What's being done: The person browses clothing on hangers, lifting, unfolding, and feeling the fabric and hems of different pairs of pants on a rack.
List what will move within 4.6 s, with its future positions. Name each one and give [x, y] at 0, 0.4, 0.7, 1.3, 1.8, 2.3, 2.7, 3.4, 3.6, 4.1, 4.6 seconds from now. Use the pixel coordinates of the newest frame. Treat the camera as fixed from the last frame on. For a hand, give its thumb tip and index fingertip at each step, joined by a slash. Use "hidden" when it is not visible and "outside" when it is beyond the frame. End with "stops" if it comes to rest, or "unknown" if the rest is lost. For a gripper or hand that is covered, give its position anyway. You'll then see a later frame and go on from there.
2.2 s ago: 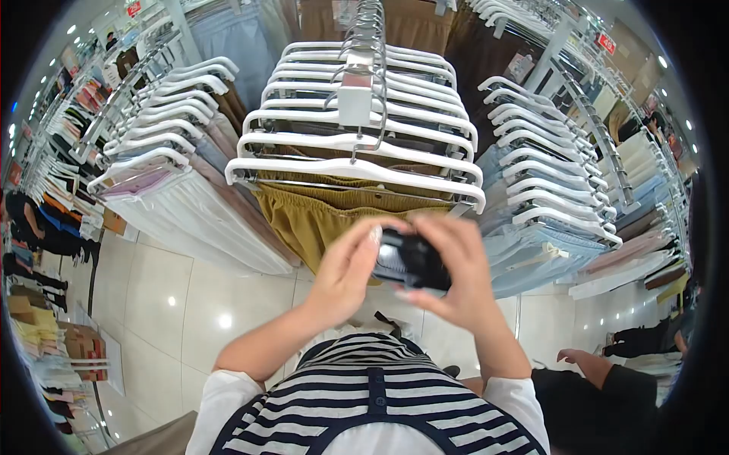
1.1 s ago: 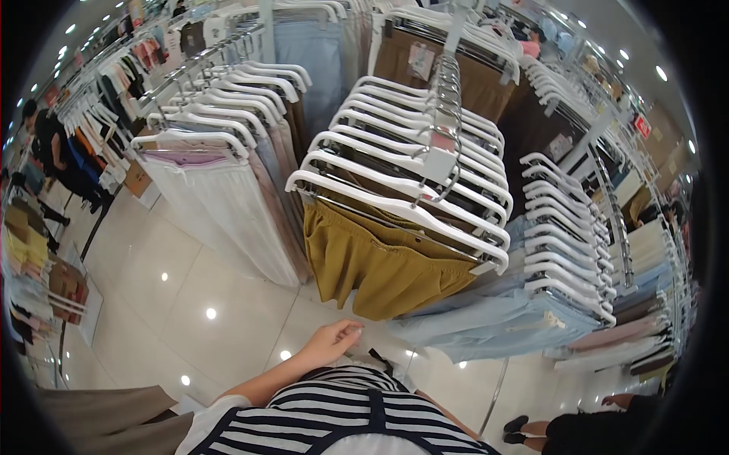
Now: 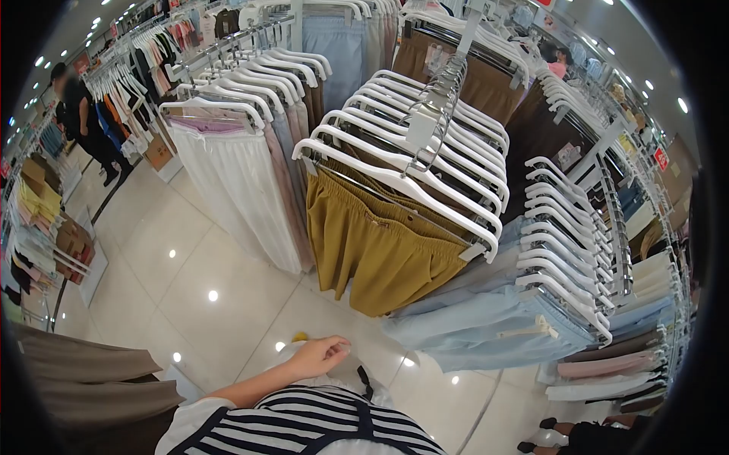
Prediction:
mustard pants on white hanger: [382, 242] [382, 242] [382, 242] [382, 242] [382, 242] [382, 242] [339, 286] [334, 312] [334, 319] [327, 349] [311, 358]
mustard pants on white hanger: [401, 182] [401, 182] [401, 182] [401, 182] [401, 182] [401, 182] [401, 182] [401, 182] [401, 182] [332, 321] [324, 335]
brown pants on white hanger: [408, 162] [408, 162] [408, 162] [408, 162] [408, 162] [408, 162] [408, 162] [408, 162] [408, 162] [408, 162] [346, 288]
left hand: [346, 355]/[347, 347] [313, 366]/[317, 355] [224, 367]/[229, 358] [196, 368]/[203, 359] [233, 374]/[241, 363] [253, 314]/[226, 270] [253, 290]/[253, 263] [200, 253]/[229, 248] [214, 244]/[220, 230] [199, 266]/[216, 265] [244, 319]/[260, 319]
right hand: [394, 395]/[390, 391] [361, 396]/[362, 390] [305, 398]/[309, 391] [272, 427]/[279, 421] [298, 445]/[301, 440] [373, 387]/[406, 376] [356, 366]/[367, 355] [369, 383]/[375, 363] [397, 401]/[399, 368] [374, 418]/[377, 394] [322, 398]/[305, 377]

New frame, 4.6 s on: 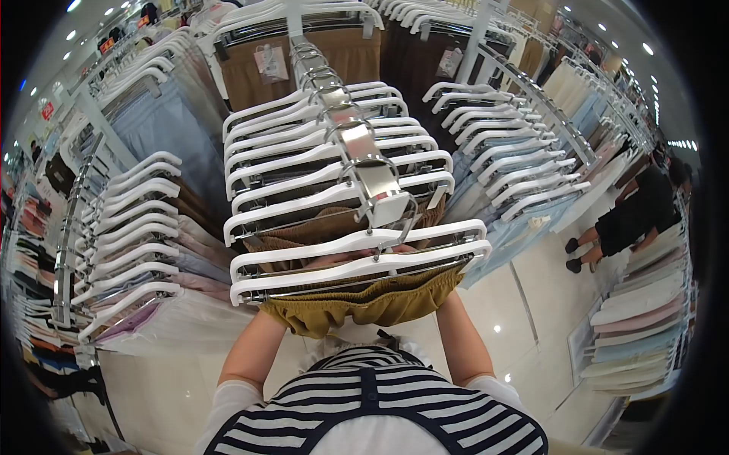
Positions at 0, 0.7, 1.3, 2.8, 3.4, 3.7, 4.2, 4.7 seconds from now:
mustard pants on white hanger: [362, 298] [380, 303] [395, 354] [425, 359] [409, 356] [399, 355] [398, 352] [388, 359]
mustard pants on white hanger: [359, 255] [370, 270] [392, 328] [415, 330] [396, 335] [387, 332] [383, 333] [385, 348]
brown pants on white hanger: [336, 223] [359, 236] [398, 268] [409, 288] [388, 290] [375, 290] [373, 302] [373, 302]
left hand: [313, 264]/[321, 257] [370, 272]/[369, 249] [371, 311]/[370, 278] [443, 306]/[445, 289] [357, 316]/[354, 304] [332, 318]/[329, 308] [266, 336]/[232, 322] [362, 416]/[347, 375]
right hand: [415, 248]/[389, 256] [432, 242]/[418, 238] [425, 314]/[414, 299] [459, 313]/[449, 295] [464, 291]/[455, 271] [470, 281]/[455, 274] [507, 288]/[505, 267] [455, 338]/[466, 312]

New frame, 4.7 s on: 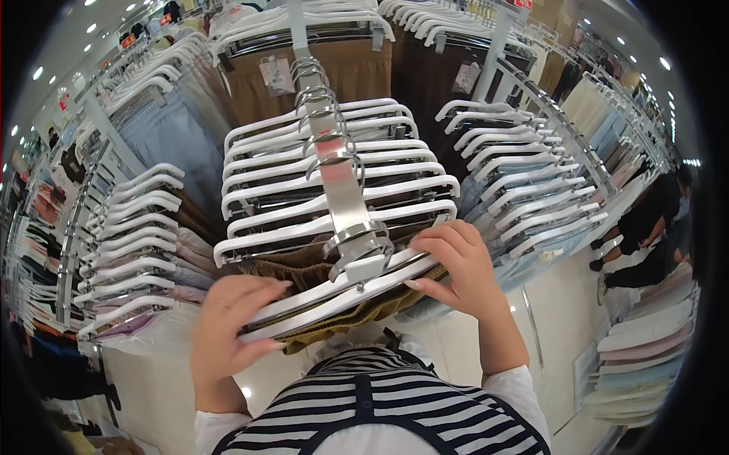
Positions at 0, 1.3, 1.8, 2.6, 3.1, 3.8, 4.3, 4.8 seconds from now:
mustard pants on white hanger: [347, 309] [358, 312] [358, 312] [358, 312] [358, 312] [358, 312] [355, 328] [369, 322]
mustard pants on white hanger: [339, 290] [356, 286] [356, 286] [356, 286] [356, 286] [356, 286] [354, 307] [352, 277]
brown pants on white hanger: [330, 248] [330, 248] [330, 248] [330, 248] [330, 248] [339, 260] [338, 266] [342, 250]
dark gray pants on white hanger: [336, 207] [336, 205] [343, 221] stops
dark gray pants on white hanger: [330, 184] [330, 184] [335, 184] [341, 195] stops
left hand: [290, 343]/[280, 290] [268, 229]/[269, 211] [252, 219]/[256, 206] [277, 174]/[274, 165] [280, 185]/[276, 159] [209, 280]/[223, 251] [249, 332]/[240, 296] [268, 351]/[270, 346]
right hand: [413, 282]/[424, 251] [413, 203]/[407, 186] [432, 183]/[429, 163] [408, 166]/[405, 155] [376, 166]/[370, 137] [490, 283]/[481, 242] [412, 321]/[433, 299] [422, 335]/[447, 307]

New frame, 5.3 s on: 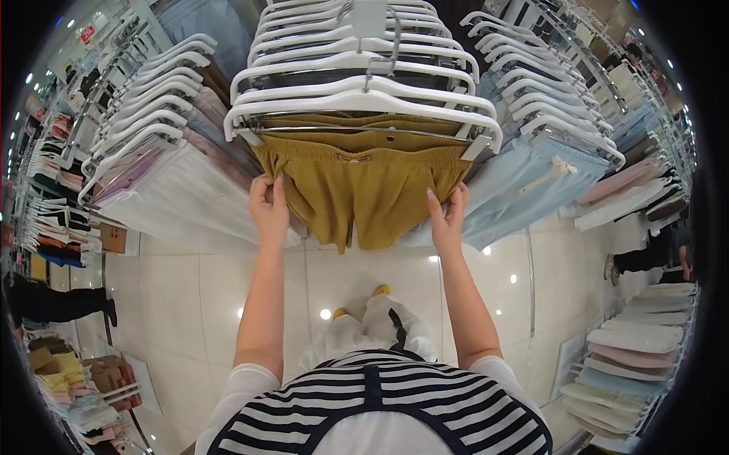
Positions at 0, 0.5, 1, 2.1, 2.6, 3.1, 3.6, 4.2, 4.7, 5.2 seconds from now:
mustard pants on white hanger: [359, 176] [346, 205] [359, 220] [374, 252] [370, 242] [371, 242] [369, 234] [358, 234] [361, 235] [376, 203]
left hand: [281, 182]/[276, 181] [278, 241]/[275, 237] [298, 280]/[307, 277] [338, 368]/[343, 379] [337, 380]/[344, 385] [338, 381]/[345, 385] [379, 367]/[383, 372] [354, 367]/[356, 357] [340, 302]/[358, 305] [398, 299]/[398, 291]
right hand: [431, 195]/[441, 187] [393, 258]/[411, 243] [384, 282]/[386, 272] [436, 347]/[433, 352] [442, 348]/[439, 357] [442, 347]/[438, 355] [403, 365]/[398, 362] [364, 344]/[361, 331] [350, 359]/[352, 343] [430, 276]/[427, 259]

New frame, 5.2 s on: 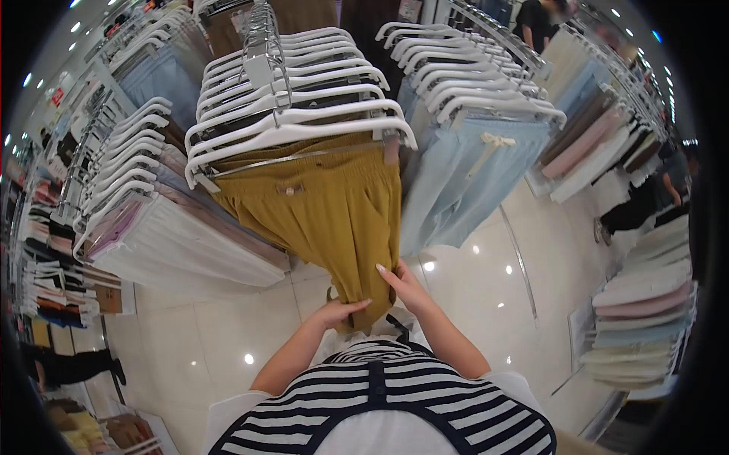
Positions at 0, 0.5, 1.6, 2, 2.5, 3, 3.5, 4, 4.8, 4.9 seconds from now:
mustard pants on white hanger: [325, 216] [321, 225] [307, 214] [306, 204] [310, 219] [313, 180] [306, 173] [300, 174] stops
mustard pants on white hanger: [298, 132] [298, 132] [298, 132] [298, 132] [298, 132] [313, 147] [302, 150] [298, 157] stops
brown pants on white hanger: [296, 108] [296, 108] [296, 108] [296, 108] [296, 108] [303, 126] [291, 134] [283, 137] [293, 143] [293, 143]
left hand: [366, 299]/[367, 294] [357, 285]/[352, 280] [347, 236]/[347, 215] [340, 199]/[338, 180] [295, 215]/[289, 202] [232, 176]/[222, 165] [158, 150]/[166, 141] [169, 164]/[192, 177] [205, 159]/[209, 151] [202, 160]/[206, 154]
right hand: [383, 269]/[381, 255] [383, 246]/[380, 243] [358, 221]/[359, 209] [366, 221]/[364, 207] [394, 150]/[392, 142] [377, 168]/[368, 161] [383, 147]/[372, 146] [384, 130]/[373, 126] [361, 124]/[358, 111] [359, 127]/[356, 115]

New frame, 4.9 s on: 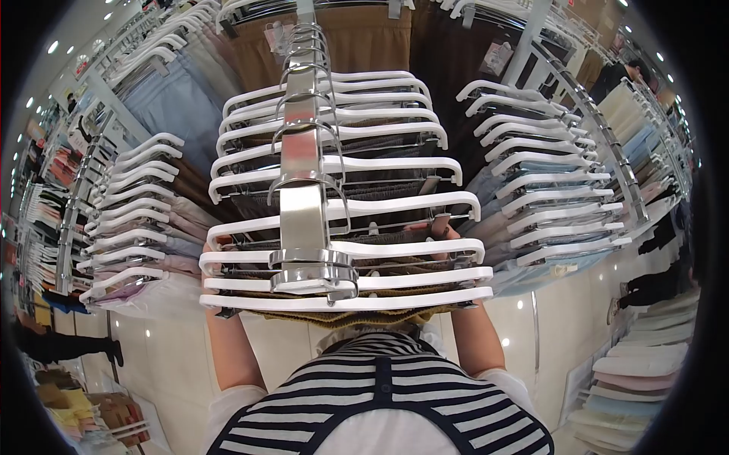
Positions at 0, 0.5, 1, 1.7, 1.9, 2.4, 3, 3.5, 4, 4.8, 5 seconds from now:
dark gray pants on white hanger: [347, 222] [340, 211] [344, 205] [341, 204] [341, 203] [326, 210] [330, 214] [333, 211] [319, 211] stops
dark gray pants on white hanger: [339, 177] [339, 177] [336, 163] [334, 163] [334, 165] [333, 172] [333, 172] [333, 172] [333, 172] hidden hidden
left hand: [220, 252]/[224, 232] [224, 231]/[227, 201] [221, 190]/[229, 190] [222, 186]/[228, 187] [222, 191]/[228, 192] [225, 208]/[221, 197] [245, 240]/[244, 228] [260, 244]/[258, 234] [269, 250]/[266, 242] [287, 309]/[283, 303] [300, 327]/[297, 320]
right hand: [424, 242]/[421, 219] [439, 215]/[435, 204] [463, 179]/[438, 161] [465, 186]/[439, 162] [461, 189]/[442, 167] [441, 203]/[444, 169] [421, 260]/[438, 241] [410, 265]/[425, 246] [411, 292]/[424, 274] [399, 312]/[428, 299] [397, 315]/[424, 297]

